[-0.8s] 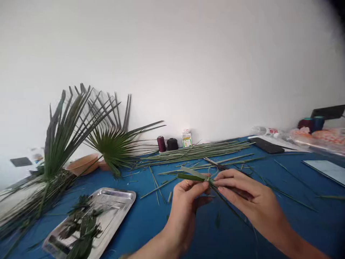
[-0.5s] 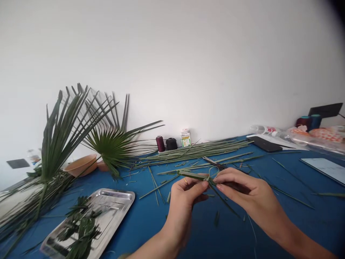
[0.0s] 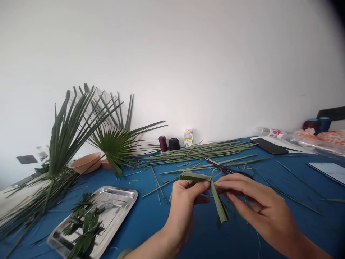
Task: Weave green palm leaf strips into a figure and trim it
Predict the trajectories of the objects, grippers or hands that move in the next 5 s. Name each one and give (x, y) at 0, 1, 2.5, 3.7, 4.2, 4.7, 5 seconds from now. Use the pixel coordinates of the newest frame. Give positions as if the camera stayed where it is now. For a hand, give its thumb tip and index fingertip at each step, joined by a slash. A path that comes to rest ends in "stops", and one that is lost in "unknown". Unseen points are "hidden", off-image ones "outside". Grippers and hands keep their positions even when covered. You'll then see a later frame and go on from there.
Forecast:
woven green palm leaf figure: (208, 181) (221, 193) (202, 175) (201, 176) (200, 175) (203, 178) (201, 176)
left hand: (210, 183)/(213, 184) (231, 204)/(225, 189) (218, 189)/(211, 186) (204, 177)/(203, 179) (203, 176)/(197, 181) (209, 179)/(204, 185) (205, 175)/(201, 181)
right hand: (231, 195)/(218, 190) (227, 185)/(227, 187) (200, 175)/(198, 177) (205, 172)/(208, 175) (221, 191)/(213, 182) (217, 186)/(209, 186) (214, 176)/(208, 182)

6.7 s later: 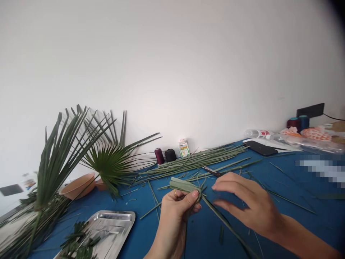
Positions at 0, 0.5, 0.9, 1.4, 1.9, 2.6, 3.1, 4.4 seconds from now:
woven green palm leaf figure: (196, 189) (197, 192) (198, 192) (202, 197) (201, 194) (199, 196) (199, 199) (204, 202)
left hand: (202, 188)/(196, 193) (202, 190)/(200, 197) (202, 191)/(198, 200) (207, 197)/(206, 200) (205, 195)/(206, 196) (213, 202)/(201, 195) (191, 189)/(192, 175) (210, 205)/(211, 208)
right hand: (217, 196)/(213, 191) (209, 199)/(205, 199) (210, 192)/(205, 196) (210, 189)/(204, 191) (206, 186)/(205, 193) (206, 191)/(203, 195) (210, 190)/(205, 193) (206, 191)/(204, 195)

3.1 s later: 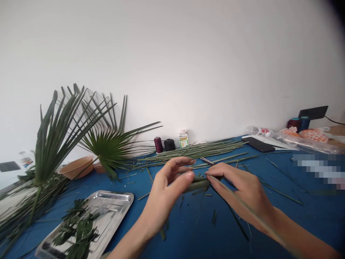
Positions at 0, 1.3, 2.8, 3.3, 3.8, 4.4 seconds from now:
woven green palm leaf figure: (203, 184) (206, 187) (199, 184) (200, 182) (200, 179) (200, 177)
left hand: (197, 173)/(197, 161) (212, 190)/(212, 194) (199, 185)/(204, 191) (199, 185)/(203, 186) (199, 181)/(204, 191) (196, 185)/(203, 183)
right hand: (212, 177)/(208, 179) (208, 178)/(205, 181) (213, 187)/(212, 187) (207, 176)/(205, 181) (207, 175)/(207, 181) (203, 172)/(211, 187)

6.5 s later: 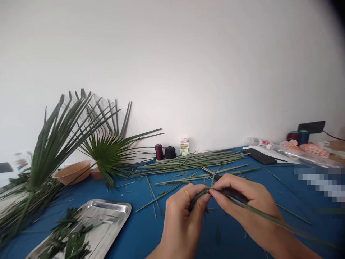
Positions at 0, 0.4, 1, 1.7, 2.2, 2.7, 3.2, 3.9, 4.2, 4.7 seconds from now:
woven green palm leaf figure: (208, 191) (209, 194) (201, 188) (215, 200) (218, 206) (211, 201) (210, 206) (212, 217) (212, 217) (207, 193)
left hand: (207, 194)/(215, 195) (206, 199)/(212, 199) (199, 193)/(207, 192) (205, 206)/(217, 199) (205, 206)/(217, 202) (208, 204)/(212, 224) (209, 210)/(212, 231) (216, 224)/(220, 240) (214, 216)/(221, 233) (202, 197)/(214, 194)
right hand: (213, 192)/(213, 198) (215, 194)/(215, 203) (261, 162)/(257, 157) (238, 163)/(235, 159) (231, 170)/(210, 159) (227, 177)/(207, 183) (220, 183)/(212, 187) (219, 184)/(210, 195) (219, 186)/(209, 198) (202, 187)/(205, 180)

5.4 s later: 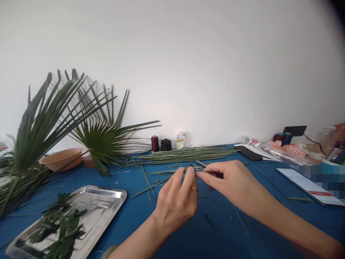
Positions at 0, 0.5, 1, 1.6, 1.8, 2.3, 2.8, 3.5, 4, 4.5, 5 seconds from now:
left hand: (192, 182)/(197, 174) (188, 172)/(193, 174) (191, 175)/(198, 176) (191, 174)/(197, 171) (192, 172)/(197, 171) (198, 176)/(205, 179) (194, 171)/(198, 172) (192, 170)/(197, 175) (189, 173)/(198, 173) (185, 179)/(192, 169) (195, 175)/(201, 175)
right hand: (200, 173)/(211, 189) (200, 175)/(201, 186) (211, 178)/(221, 187) (204, 172)/(210, 184) (205, 169)/(211, 178) (203, 168)/(207, 177) (201, 170)/(202, 175) (204, 175)/(201, 177) (195, 173)/(188, 179) (192, 180)/(191, 182) (205, 166)/(200, 173)

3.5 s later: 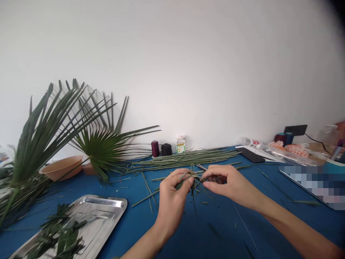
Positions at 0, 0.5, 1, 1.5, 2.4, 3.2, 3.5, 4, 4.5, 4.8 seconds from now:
left hand: (193, 176)/(198, 181) (189, 179)/(199, 179) (186, 186)/(193, 175) (196, 182)/(201, 181) (197, 182)/(202, 182) (188, 174)/(190, 175) (186, 173)/(190, 175) (186, 174)/(190, 176) (186, 173)/(189, 173) (189, 174)/(192, 172)
right hand: (204, 182)/(202, 183) (195, 181)/(188, 187) (193, 187)/(192, 189) (205, 172)/(201, 179) (197, 173)/(198, 177) (195, 175)/(191, 174) (195, 179)/(188, 170) (198, 179)/(187, 176) (205, 180)/(192, 180) (205, 183)/(195, 181)

